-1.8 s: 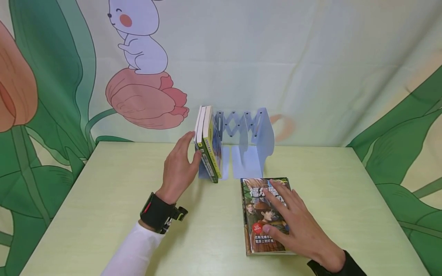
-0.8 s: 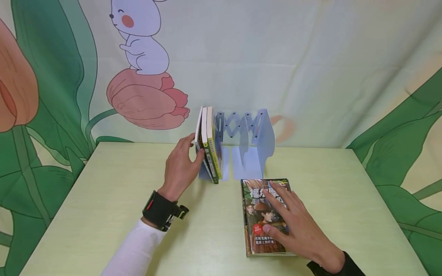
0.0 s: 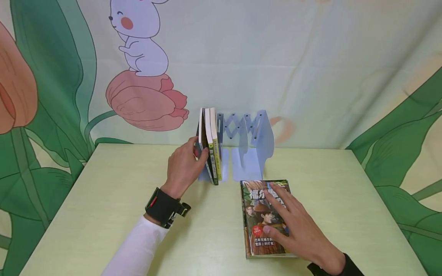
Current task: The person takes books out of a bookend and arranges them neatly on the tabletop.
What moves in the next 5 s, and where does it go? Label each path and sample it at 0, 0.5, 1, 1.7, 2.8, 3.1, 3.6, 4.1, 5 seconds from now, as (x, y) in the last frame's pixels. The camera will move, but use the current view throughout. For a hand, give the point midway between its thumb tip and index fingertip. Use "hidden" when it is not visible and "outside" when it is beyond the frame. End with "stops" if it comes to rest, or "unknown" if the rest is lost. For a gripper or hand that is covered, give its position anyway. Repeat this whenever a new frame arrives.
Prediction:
pale blue book with red and yellow title and cartoon figures: (202, 142) (201, 142) (201, 142) (198, 139) (197, 131) (197, 130) (196, 128) (195, 126) (194, 123)
left hand: (200, 143) (200, 144) (200, 143) (197, 140) (194, 131) (193, 130) (192, 126) (191, 125) (190, 122)

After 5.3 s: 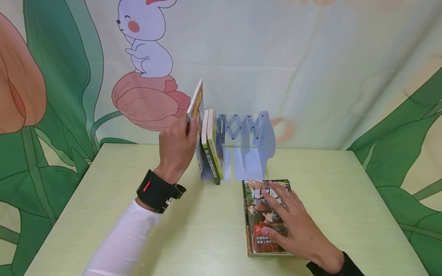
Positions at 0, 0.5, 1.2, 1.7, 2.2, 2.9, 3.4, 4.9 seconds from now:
pale blue book with red and yellow title and cartoon figures: (198, 122) (197, 121) (196, 117) (195, 113) (193, 109) (191, 102) (195, 98) (223, 130)
left hand: (193, 121) (192, 120) (190, 116) (188, 112) (186, 110) (181, 109) (181, 107) (195, 124)

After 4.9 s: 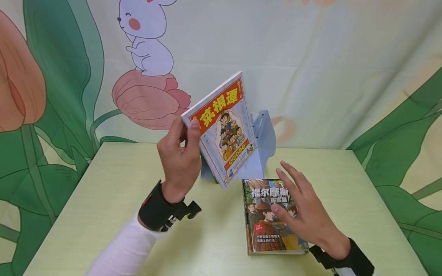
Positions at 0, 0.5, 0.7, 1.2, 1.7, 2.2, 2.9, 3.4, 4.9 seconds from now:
pale blue book with red and yellow title and cartoon figures: (224, 129) (237, 150) (239, 152) (249, 168) (255, 174) (262, 176) (276, 170) (281, 171) (276, 185)
left hand: (196, 122) (207, 130) (206, 129) (215, 139) (220, 143) (225, 146) (242, 160) (245, 164) (242, 172)
right hand: (264, 182) (269, 179) (266, 167) (269, 164) (271, 163) (277, 165) (291, 164) (295, 165) (289, 176)

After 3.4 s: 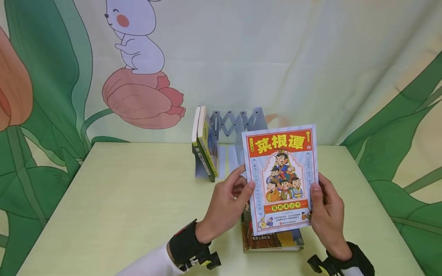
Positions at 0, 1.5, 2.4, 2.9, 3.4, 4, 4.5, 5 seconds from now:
pale blue book with red and yellow title and cartoon figures: (281, 179) (276, 193) (275, 199) (274, 202) (272, 205) (272, 207) stops
left hand: (244, 170) (242, 179) (241, 184) (241, 187) (240, 189) stops
right hand: (296, 174) (290, 185) (286, 189) (285, 192) (283, 195) stops

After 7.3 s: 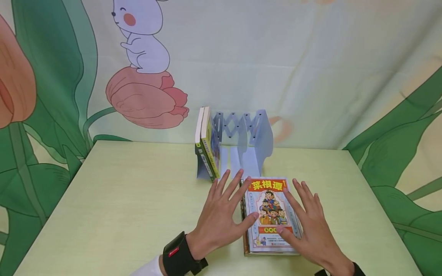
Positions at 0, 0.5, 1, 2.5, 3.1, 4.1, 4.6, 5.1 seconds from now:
right hand: (269, 200) (265, 198) (260, 196) (255, 195) (255, 196) unknown

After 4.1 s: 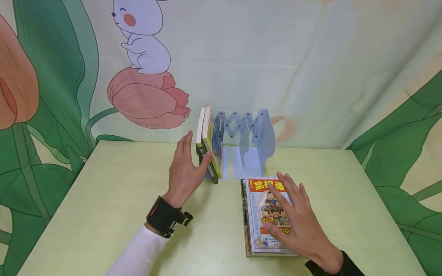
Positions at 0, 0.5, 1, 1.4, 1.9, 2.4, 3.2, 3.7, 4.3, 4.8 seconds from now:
dark green book: (204, 146) (204, 146) (204, 146) (204, 146) (203, 146) (202, 146) (201, 141) (201, 138) (199, 134) (198, 129)
left hand: (198, 141) (199, 139) (200, 139) (202, 140) (201, 139) (201, 140) (198, 135) (198, 133) (195, 129) (193, 124)

